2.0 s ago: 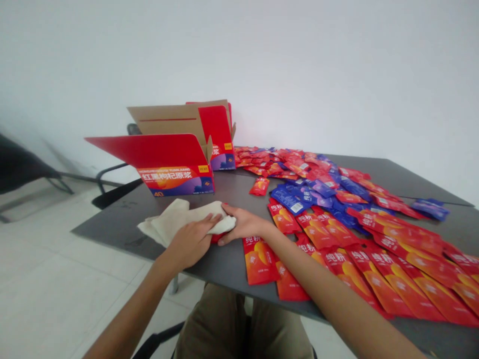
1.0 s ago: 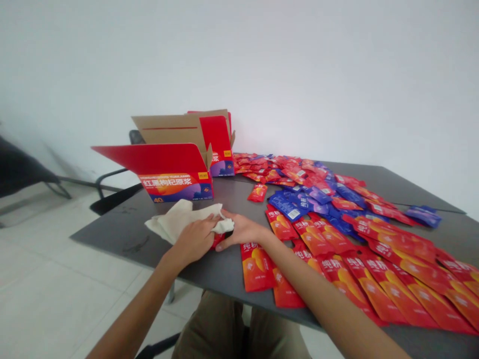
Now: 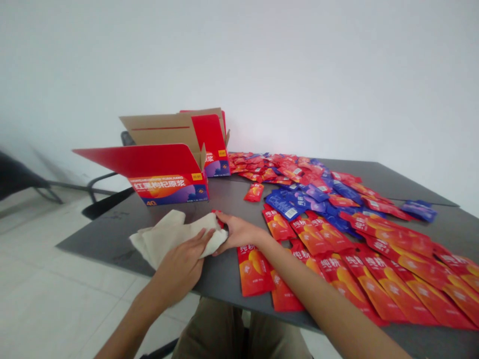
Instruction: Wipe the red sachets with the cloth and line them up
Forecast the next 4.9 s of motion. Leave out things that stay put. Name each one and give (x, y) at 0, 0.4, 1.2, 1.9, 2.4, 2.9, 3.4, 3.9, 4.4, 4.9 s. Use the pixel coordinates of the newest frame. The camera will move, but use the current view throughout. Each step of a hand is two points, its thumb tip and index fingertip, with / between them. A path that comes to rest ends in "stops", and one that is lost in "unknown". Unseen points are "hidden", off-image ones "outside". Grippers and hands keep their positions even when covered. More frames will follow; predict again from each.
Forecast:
white cloth: (174, 237) (173, 237) (173, 232) (175, 229) (176, 227) (175, 228) (174, 234) (167, 243) (164, 240) (168, 236)
red sachet: (218, 223) (218, 223) (211, 243) (214, 240) (213, 239) (213, 240) (213, 241) (217, 225) stops
left hand: (202, 247)/(217, 227) (201, 246)/(217, 227) (201, 244)/(215, 226) (204, 239)/(217, 223) (203, 237)/(216, 223) (202, 240)/(216, 224) (199, 245)/(214, 226) (198, 249)/(212, 228) (194, 248)/(212, 229) (198, 245)/(213, 227)

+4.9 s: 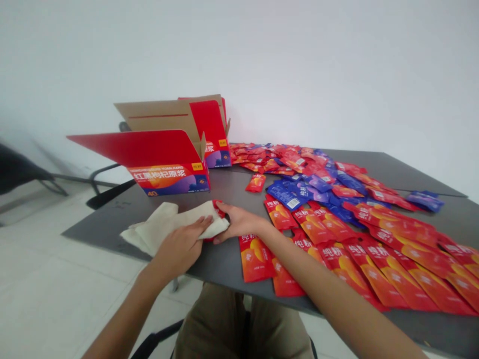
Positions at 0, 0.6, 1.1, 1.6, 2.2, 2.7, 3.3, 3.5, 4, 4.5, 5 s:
white cloth: (169, 227) (176, 218) (177, 221) (172, 230) (171, 224) (174, 219) (173, 221) (168, 226) (175, 219) stops
red sachet: (217, 219) (213, 232) (212, 235) (218, 216) (213, 231) (214, 231) (211, 234) (214, 226) (214, 231) stops
left hand: (200, 237)/(214, 219) (200, 232)/(215, 216) (202, 234)/(217, 218) (199, 237)/(214, 219) (201, 234)/(216, 218) (203, 227)/(216, 214) (198, 232)/(213, 216) (197, 235)/(213, 218) (203, 229)/(217, 215) stops

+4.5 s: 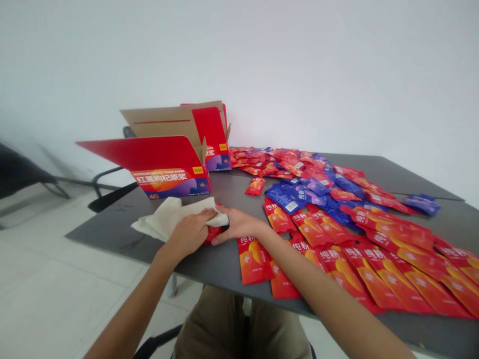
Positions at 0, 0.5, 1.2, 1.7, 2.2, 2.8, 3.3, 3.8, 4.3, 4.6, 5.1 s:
white cloth: (176, 218) (176, 220) (171, 230) (171, 227) (173, 222) (177, 221) (173, 228) (164, 238) (170, 229) (168, 222) (125, 235)
red sachet: (213, 232) (214, 232) (219, 214) (213, 231) (214, 232) (212, 234) (217, 218) (215, 218) (218, 216) (212, 228) (207, 222)
left hand: (203, 228)/(217, 215) (202, 231)/(216, 217) (201, 238)/(215, 221) (201, 235)/(216, 220) (202, 230)/(214, 216) (202, 234)/(217, 218) (198, 239)/(214, 221) (196, 242)/(213, 223) (199, 240)/(216, 222) (188, 234)/(206, 215) (160, 240)/(178, 222)
right hand: (212, 245)/(206, 216) (213, 246)/(207, 216) (214, 248)/(208, 217) (213, 247)/(207, 215) (213, 246)/(205, 216) (213, 247)/(208, 219) (213, 247)/(209, 216) (215, 249)/(209, 215) (214, 248)/(207, 214) (215, 248)/(211, 210) (193, 243)/(202, 215)

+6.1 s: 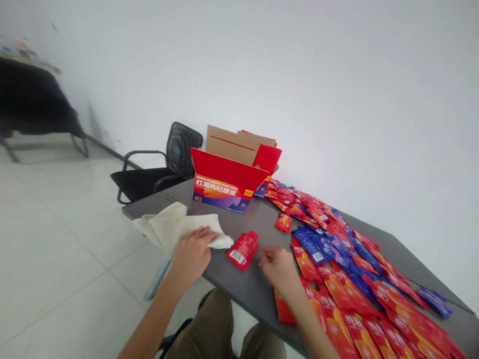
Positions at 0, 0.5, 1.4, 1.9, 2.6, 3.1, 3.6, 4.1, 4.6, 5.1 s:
white cloth: (178, 228) (210, 230) (220, 233) (221, 228) (216, 240) (215, 239) (221, 230) (220, 229) (222, 232) (216, 239)
red sachet: (243, 250) (238, 256) (239, 264) (243, 258) (249, 251) (238, 266) (243, 263) (242, 264) (241, 266) (238, 269)
left hand: (203, 247)/(218, 234) (226, 246)/(244, 237) (231, 256)/(254, 249) (233, 253)/(253, 245) (225, 263)/(247, 253) (227, 261)/(248, 252) (232, 256)/(251, 246) (231, 255)/(250, 245) (233, 259)/(252, 251) (226, 264)/(247, 253)
right hand: (262, 255)/(256, 254) (237, 263)/(245, 232) (242, 277)/(243, 232) unknown

